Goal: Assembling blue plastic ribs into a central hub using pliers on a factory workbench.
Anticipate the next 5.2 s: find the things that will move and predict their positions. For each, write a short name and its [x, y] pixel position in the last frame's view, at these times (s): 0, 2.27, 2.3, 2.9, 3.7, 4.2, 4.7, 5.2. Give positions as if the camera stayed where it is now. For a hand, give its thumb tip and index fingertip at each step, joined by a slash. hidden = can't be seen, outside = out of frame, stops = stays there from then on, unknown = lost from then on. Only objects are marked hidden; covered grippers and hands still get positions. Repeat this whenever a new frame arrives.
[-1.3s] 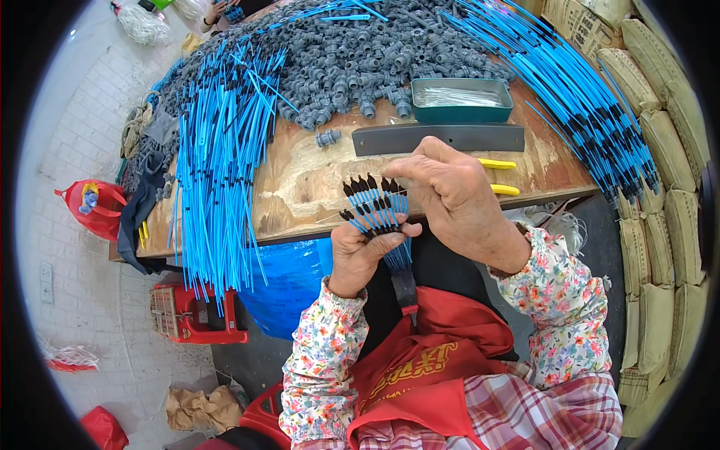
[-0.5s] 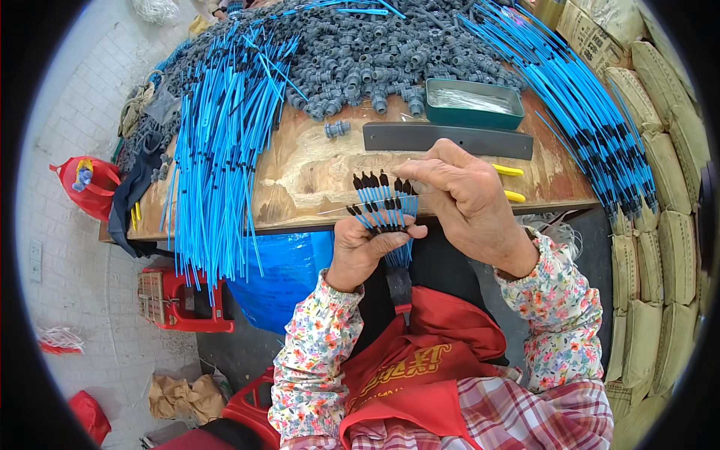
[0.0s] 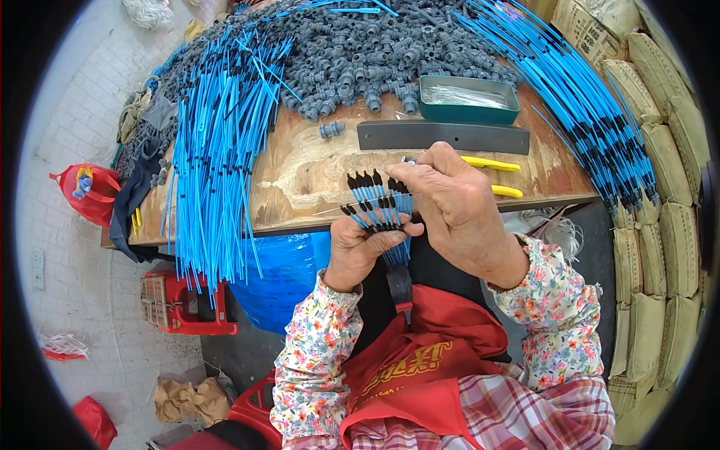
right hand: [416, 197]/[396, 171] [383, 168]/[386, 168] [383, 168]/[385, 168] [388, 164]/[377, 163] [398, 170]/[371, 161] [397, 172]/[369, 166] [394, 171]/[373, 167] [347, 171]/[356, 159]

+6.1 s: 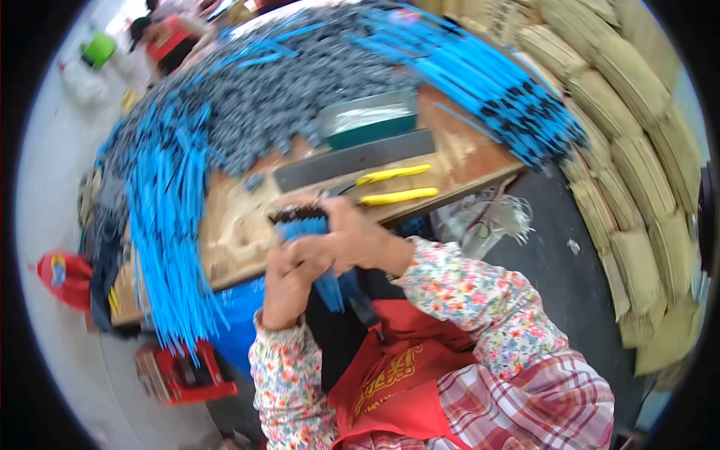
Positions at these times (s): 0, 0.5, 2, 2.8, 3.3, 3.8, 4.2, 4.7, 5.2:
bundle of blue ribs with black tips: [315, 250] [320, 249] [300, 286] [336, 231] [344, 248] [381, 371] [392, 383] stops
thin metal wire: hidden hidden hidden hidden hidden [400, 424] [413, 430] stops
thin metal wire: hidden [283, 199] hidden hidden hidden [404, 434] [418, 441] [418, 438] [413, 438]
left hand: [326, 258]/[332, 246] [321, 267]/[317, 225] [284, 263]/[280, 246] [369, 298]/[380, 278] [316, 308]/[371, 260] [353, 322]/[397, 316] [388, 370]/[403, 338] [396, 373]/[418, 346] [402, 364]/[418, 349]
right hand: [301, 248]/[291, 224] [291, 248]/[309, 243] [254, 294]/[248, 258] [283, 168]/[279, 152] [307, 249]/[293, 205] [385, 409]/[366, 409] [411, 415]/[384, 413] [365, 314]/[352, 322] [358, 326]/[343, 323]

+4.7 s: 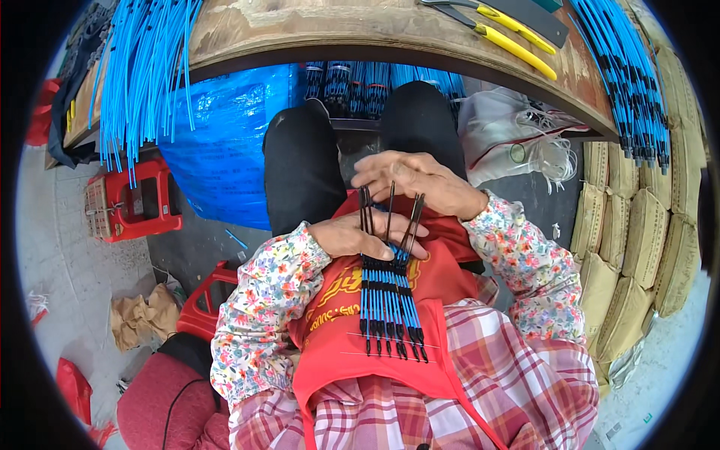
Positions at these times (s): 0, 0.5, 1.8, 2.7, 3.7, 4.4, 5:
thin metal wire: hidden hidden hidden hidden [402, 184] [396, 184] [385, 185]
left hand: [396, 260]/[425, 236] [405, 252]/[423, 240] [395, 222]/[398, 213] stops
right hand: [396, 166]/[363, 172] [383, 177]/[353, 168] outside outside [418, 188]/[408, 181] [421, 190]/[411, 182] [415, 187]/[409, 182]

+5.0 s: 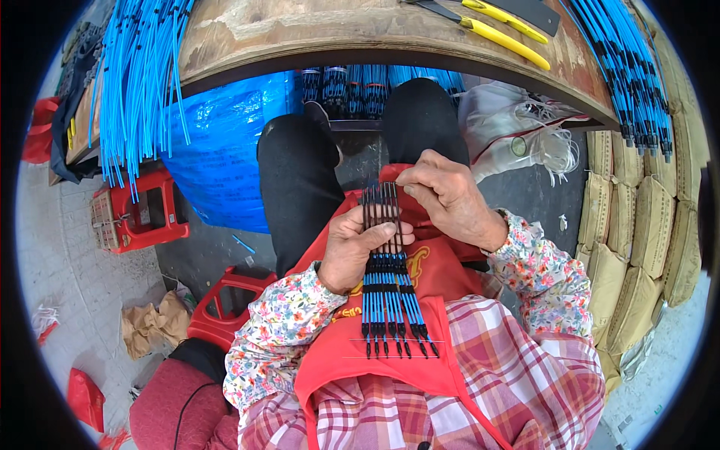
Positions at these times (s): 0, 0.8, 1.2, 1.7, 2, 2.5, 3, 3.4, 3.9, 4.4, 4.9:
bundle of blue ribs with black tips: [387, 272] [386, 275] [386, 275] [386, 274] [384, 274] [383, 275] [386, 273] [387, 272] [390, 268] [380, 155] [387, 132]
thin metal wire: [394, 340] [395, 342] [395, 342] [396, 340] [394, 340] [393, 341] [397, 339] [399, 335] [383, 250] [352, 93] hidden
thin metal wire: [394, 358] [397, 359] [398, 359] [398, 359] [397, 359] [396, 359] [400, 357] [401, 354] [394, 253] [370, 61] [387, 32]
thin metal wire: [380, 187] [366, 190] [365, 192] [360, 191] [357, 196] [353, 196] [342, 192] [345, 190] hidden hidden hidden
left hand: [388, 224]/[396, 213] [378, 222]/[389, 208] [366, 213]/[389, 208] [357, 209]/[392, 209] [353, 208]/[392, 210] [355, 211]/[392, 214] [388, 219]/[398, 214] [348, 278]/[349, 218] [400, 332]/[436, 313] [408, 135]/[427, 105] [419, 96]/[439, 67]
right hand: [411, 188]/[405, 183] [394, 189]/[374, 185] [394, 192]/[380, 188] [386, 198]/[372, 189] [394, 215]/[367, 193] [384, 220]/[363, 194] [363, 194]/[355, 174] [351, 201]/[360, 191] [364, 213]/[373, 217] [408, 120]/[388, 132] [445, 111]/[466, 33]

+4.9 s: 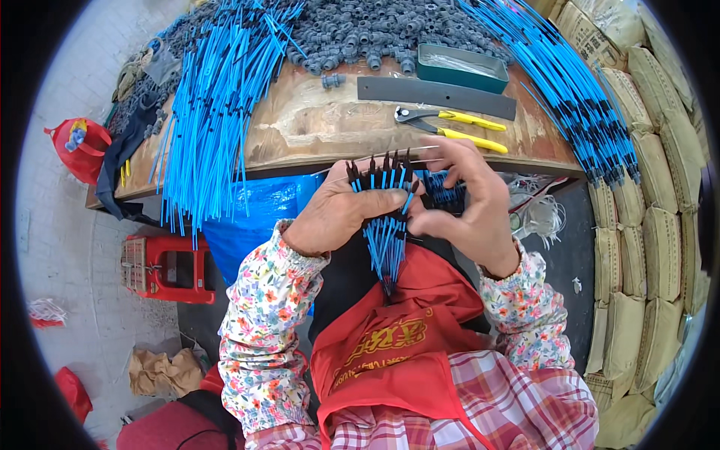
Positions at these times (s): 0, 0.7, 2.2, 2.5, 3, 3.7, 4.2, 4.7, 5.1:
bundle of blue ribs with black tips: [385, 216] [388, 207] [382, 208] [381, 212] [385, 213] [387, 221] [381, 216] [368, 203] [372, 198]
gray plastic hub: [333, 81] [333, 81] [333, 81] [333, 81] [333, 81] [333, 81] [332, 81] [360, 82] [411, 122]
thin metal wire: [382, 155] [379, 143] [374, 143] [373, 150] [375, 153] [376, 165] [366, 161] [354, 154] [363, 134]
left hand: [402, 194]/[414, 173] [398, 179]/[402, 143] [392, 160]/[398, 144] [393, 168]/[399, 153] [401, 179]/[399, 159] [398, 193]/[396, 178] [394, 187]/[393, 172] [376, 178]/[382, 163] [380, 164]/[384, 153]
right hand: [419, 201]/[429, 148] [403, 193]/[426, 177] [406, 188]/[412, 182] [410, 184]/[420, 180] [421, 160]/[419, 165] [450, 106]/[439, 115] [342, 71]/[342, 65] [367, 81]/[360, 77] [415, 106]/[398, 107]

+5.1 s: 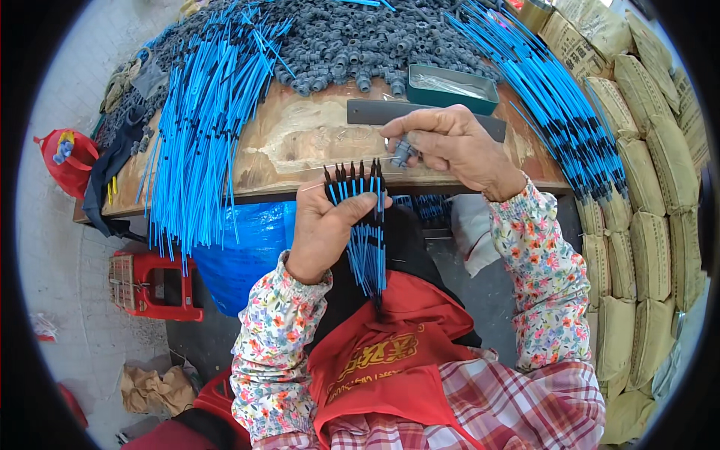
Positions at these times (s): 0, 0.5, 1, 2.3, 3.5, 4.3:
bundle of blue ribs with black tips: [363, 228] [364, 224] [367, 227] [368, 230] [385, 222] [393, 223]
gray plastic hub: [403, 152] [403, 153] [398, 158] [391, 164] [387, 172] [397, 176]
left hand: [372, 194]/[375, 182] [371, 193]/[375, 173] [376, 195]/[379, 176] [379, 202]/[379, 168] [392, 196]/[391, 177] [401, 201]/[393, 179]
right hand: [407, 135]/[390, 134] [391, 130]/[396, 138] [370, 137]/[388, 143] [380, 190]/[383, 145] [406, 183]/[398, 147] [412, 184]/[408, 147]

